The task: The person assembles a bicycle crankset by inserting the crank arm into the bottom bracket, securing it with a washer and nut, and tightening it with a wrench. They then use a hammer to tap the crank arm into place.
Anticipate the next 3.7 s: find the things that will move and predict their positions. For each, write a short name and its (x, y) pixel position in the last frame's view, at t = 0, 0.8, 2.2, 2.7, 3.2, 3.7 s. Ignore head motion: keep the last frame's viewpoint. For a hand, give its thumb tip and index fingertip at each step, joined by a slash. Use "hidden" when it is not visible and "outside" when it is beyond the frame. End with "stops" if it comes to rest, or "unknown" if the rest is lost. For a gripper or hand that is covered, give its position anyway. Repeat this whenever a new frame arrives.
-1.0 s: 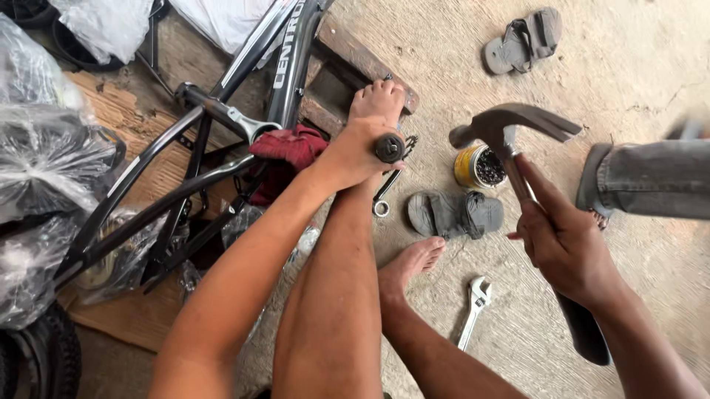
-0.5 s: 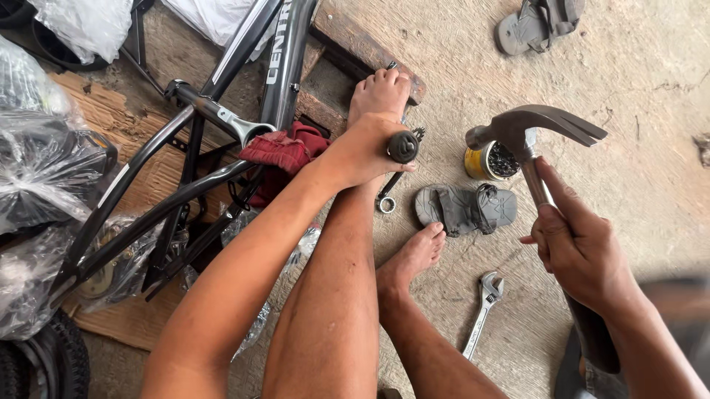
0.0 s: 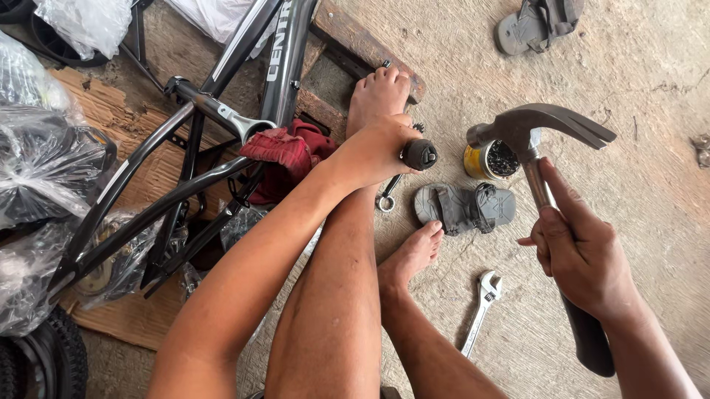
claw hammer with black grip: (548, 206) (566, 226) (539, 205) (587, 241) (566, 231) (494, 210)
black cylindrical bicycle part: (418, 154) (436, 150) (440, 143) (441, 149) (446, 158) (430, 159)
left hand: (419, 157)/(410, 125) (436, 177)/(435, 151) (414, 141)/(417, 111) (432, 155)/(427, 150) (432, 157)/(429, 152) (423, 149)/(426, 138)
right hand: (545, 214)/(544, 165) (563, 234)/(563, 187) (532, 242)/(548, 195) (584, 268)/(612, 227) (563, 263)/(588, 220) (515, 268)/(512, 248)

